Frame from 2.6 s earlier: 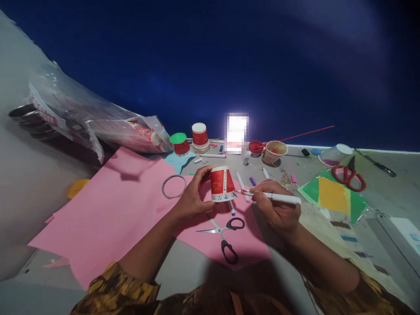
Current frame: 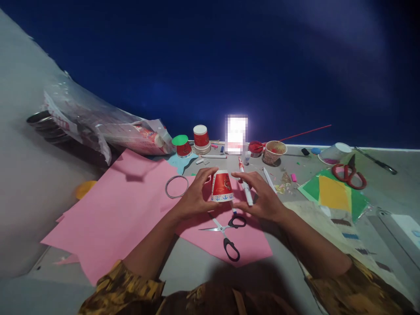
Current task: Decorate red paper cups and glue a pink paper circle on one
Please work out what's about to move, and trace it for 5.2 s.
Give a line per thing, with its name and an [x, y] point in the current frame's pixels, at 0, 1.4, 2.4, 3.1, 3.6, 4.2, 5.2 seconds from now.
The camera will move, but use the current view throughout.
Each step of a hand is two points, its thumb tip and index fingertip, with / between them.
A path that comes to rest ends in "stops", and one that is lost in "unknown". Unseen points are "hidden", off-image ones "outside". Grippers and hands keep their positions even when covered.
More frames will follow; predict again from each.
white marker with red tip: [245, 186] [251, 207] [259, 202] [258, 201] [260, 198] [265, 197] [271, 189]
right hand: [232, 203]/[233, 176] [238, 205]/[231, 205] [245, 197]/[239, 204] [245, 196]/[241, 203] [248, 193]/[246, 201] [252, 192]/[248, 199] [258, 184]/[256, 190]

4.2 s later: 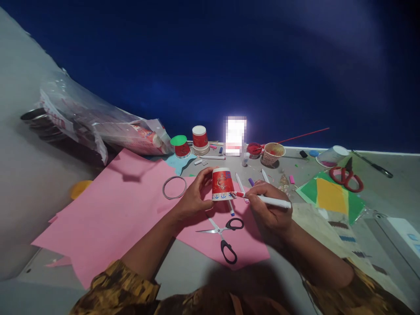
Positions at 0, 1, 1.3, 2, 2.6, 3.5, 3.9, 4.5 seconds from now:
white marker with red tip: [264, 199] [270, 191] [271, 193] [269, 197] [269, 195] [251, 184] [241, 187] [245, 188]
right hand: [250, 194]/[247, 201] [257, 186]/[254, 192] [257, 188]/[253, 191] [253, 194]/[249, 198] [254, 191]/[251, 197] [241, 188]/[239, 177] [229, 204]/[231, 175] [235, 209]/[238, 170]

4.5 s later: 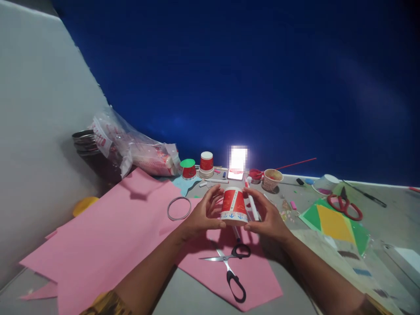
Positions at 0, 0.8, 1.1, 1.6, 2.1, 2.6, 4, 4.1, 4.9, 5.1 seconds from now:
red paper cup with white base: [234, 206] [232, 206] [226, 200] [225, 202] [222, 198] [221, 196] [228, 213] [228, 213] [233, 211] [231, 214]
white marker with red tip: [252, 204] [249, 197] [248, 198] [256, 190] [254, 198] stops
white marker with blue end: [236, 233] [236, 233] [236, 233] [236, 233] [236, 233] [239, 203] [243, 201] stops
white marker with purple end: [246, 209] [246, 209] [246, 209] [246, 209] [246, 209] [242, 201] [245, 199] stops
left hand: [226, 227]/[221, 184] [231, 228]/[226, 191] [224, 215]/[218, 185] [224, 213]/[226, 192] [220, 207]/[218, 183] [221, 206]/[216, 182] [216, 204]/[218, 192] [210, 195]/[213, 188] [233, 226]/[234, 197] [232, 233]/[237, 206]
right hand: [243, 227]/[243, 190] [244, 228]/[243, 189] [241, 216]/[241, 191] [252, 203]/[250, 198] [250, 207]/[249, 206] [237, 215]/[240, 220] [245, 206]/[244, 211] stops

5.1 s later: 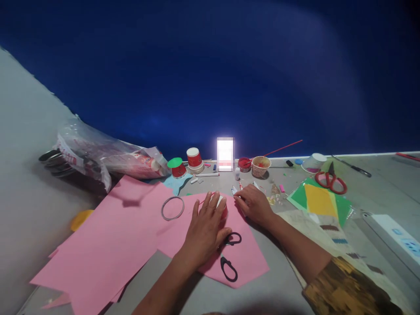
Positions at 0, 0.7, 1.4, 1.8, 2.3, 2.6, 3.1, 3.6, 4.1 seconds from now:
white marker with blue end: [234, 192] [240, 203] stops
white marker with purple end: [236, 190] [241, 199] stops
left hand: [224, 225]/[226, 200] [191, 211]/[189, 204] [162, 205]/[161, 200] unknown
right hand: [235, 196]/[235, 200] [242, 190]/[240, 193] [242, 190]/[240, 193] [285, 153]/[273, 163] [332, 198]/[344, 211] [328, 214]/[336, 218] [328, 204]/[336, 213] [240, 240]/[240, 223] [218, 218]/[218, 190]

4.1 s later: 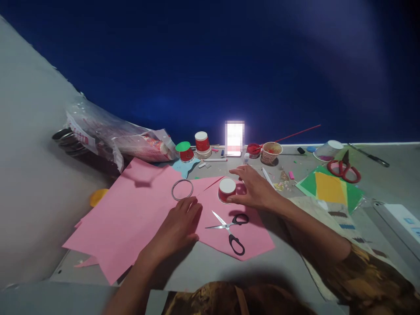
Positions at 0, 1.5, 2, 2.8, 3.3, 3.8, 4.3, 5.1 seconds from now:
red paper cup with white base: [227, 190] [220, 163] stops
small black-handled scissors: [228, 227] [235, 242] [255, 225] [311, 204] stops
smaller cut pink paper sheet: [227, 218] hidden [218, 217] [226, 230] [226, 235] [224, 238] [228, 235] [236, 231]
right hand: [227, 200]/[228, 174] [246, 240]/[242, 233] [266, 221]/[268, 222] [255, 208]/[253, 204] [253, 195]/[252, 197] [254, 193]/[255, 195] [254, 194]/[254, 196] [249, 204]/[247, 196]

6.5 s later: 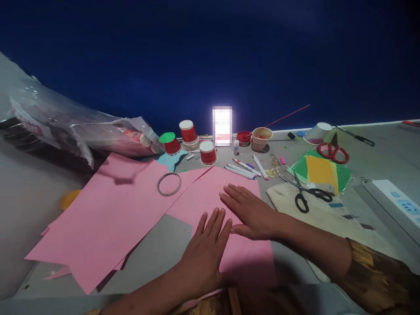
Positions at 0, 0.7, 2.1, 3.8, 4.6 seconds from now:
gray metal ring: [169, 184] [170, 184] [210, 194] [209, 193] [206, 190]
left hand: [233, 282]/[231, 222] [171, 193]/[173, 195] [221, 221]/[218, 205] [213, 223]/[217, 206] [211, 217]/[216, 202]
right hand: [229, 235]/[220, 196] [236, 262]/[215, 215] [235, 254]/[216, 217] [228, 236]/[221, 222] [229, 227]/[219, 218]

